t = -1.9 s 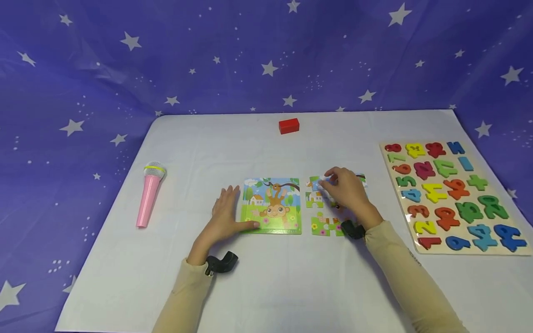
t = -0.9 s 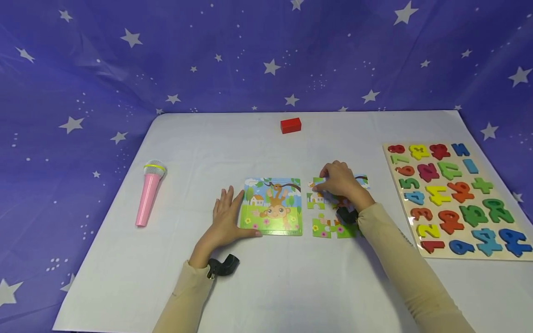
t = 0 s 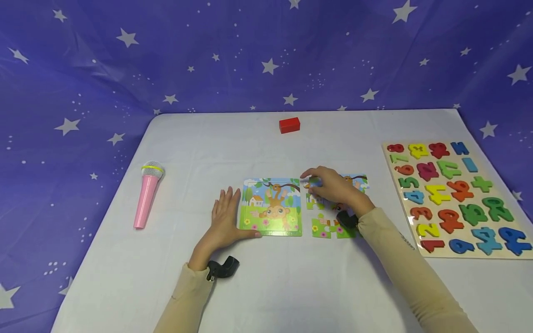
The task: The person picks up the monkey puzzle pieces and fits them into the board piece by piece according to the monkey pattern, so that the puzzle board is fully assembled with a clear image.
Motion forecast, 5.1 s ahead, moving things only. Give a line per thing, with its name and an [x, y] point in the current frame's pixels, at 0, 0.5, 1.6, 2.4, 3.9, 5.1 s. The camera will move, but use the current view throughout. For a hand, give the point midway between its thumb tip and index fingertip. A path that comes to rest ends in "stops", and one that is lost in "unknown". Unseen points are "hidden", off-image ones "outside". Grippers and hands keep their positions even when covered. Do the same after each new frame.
corner puzzle piece with cloud and treetop: [312, 182] [315, 183] [264, 189] [258, 189] [253, 186] [253, 186]
right hand: [304, 184] [307, 188] [259, 191] [255, 189] [244, 209] [254, 205]

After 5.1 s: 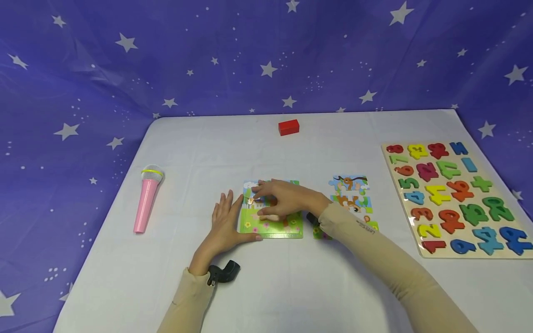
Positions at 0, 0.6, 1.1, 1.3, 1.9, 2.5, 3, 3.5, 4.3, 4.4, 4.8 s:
right hand: [254, 208] [247, 212] [250, 216] [253, 212] [255, 210] [253, 211] [272, 180] [333, 172] [344, 182] stops

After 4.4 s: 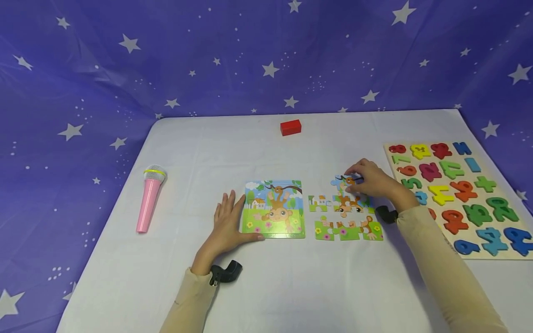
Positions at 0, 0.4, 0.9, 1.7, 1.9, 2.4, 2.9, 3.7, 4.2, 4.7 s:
puzzle piece with monkey tail and branch: [343, 182] [343, 183] [343, 184] [343, 177] [337, 175] [305, 175] [277, 186] [272, 190] stops
right hand: [346, 182] [347, 182] [346, 182] [341, 176] [337, 174] [303, 174] [273, 184] [270, 188] [270, 187] [268, 198]

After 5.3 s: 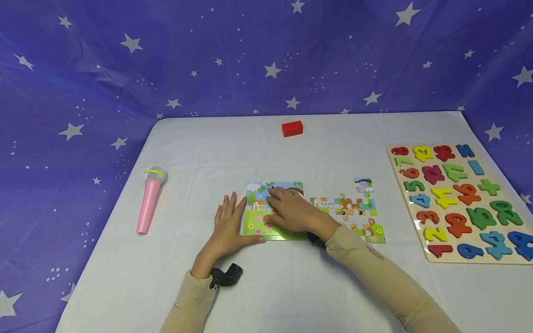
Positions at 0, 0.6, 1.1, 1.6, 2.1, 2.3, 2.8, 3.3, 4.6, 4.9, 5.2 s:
corner puzzle piece with branch tip: [364, 185] [364, 185] [364, 185] [364, 185] [364, 185] [364, 185] [364, 184] [365, 185] [361, 186] [358, 184] [348, 178]
right hand: [264, 209] [266, 204] [297, 181] [352, 174] [367, 175] [366, 178] [365, 183] [367, 186] [356, 186] [351, 183] [339, 180]

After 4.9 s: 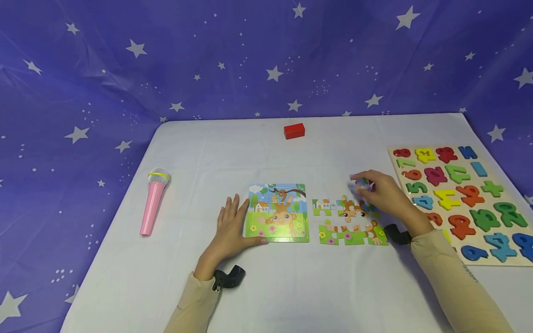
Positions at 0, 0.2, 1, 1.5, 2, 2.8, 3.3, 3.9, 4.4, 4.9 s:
corner puzzle piece with branch tip: [360, 185] [350, 180] [298, 188] stops
right hand: [353, 184] [341, 182] [291, 189] [288, 193] [287, 192] [284, 216] [286, 218] [289, 212] [308, 205] [324, 205]

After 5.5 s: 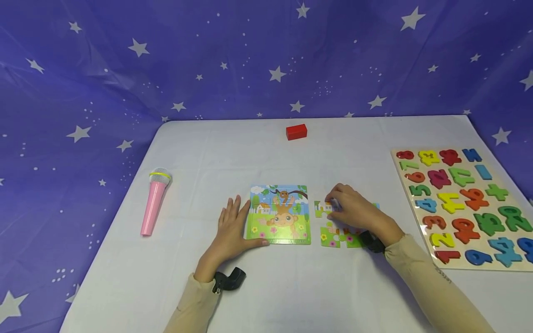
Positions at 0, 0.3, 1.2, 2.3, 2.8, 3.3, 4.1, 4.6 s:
puzzle piece with white house: [324, 208] [325, 207] [324, 211] [289, 205] [261, 205] [262, 204] [259, 208] [259, 211]
right hand: [326, 210] [326, 211] [319, 212] [287, 205] [258, 203] [258, 205] [261, 220] [258, 232]

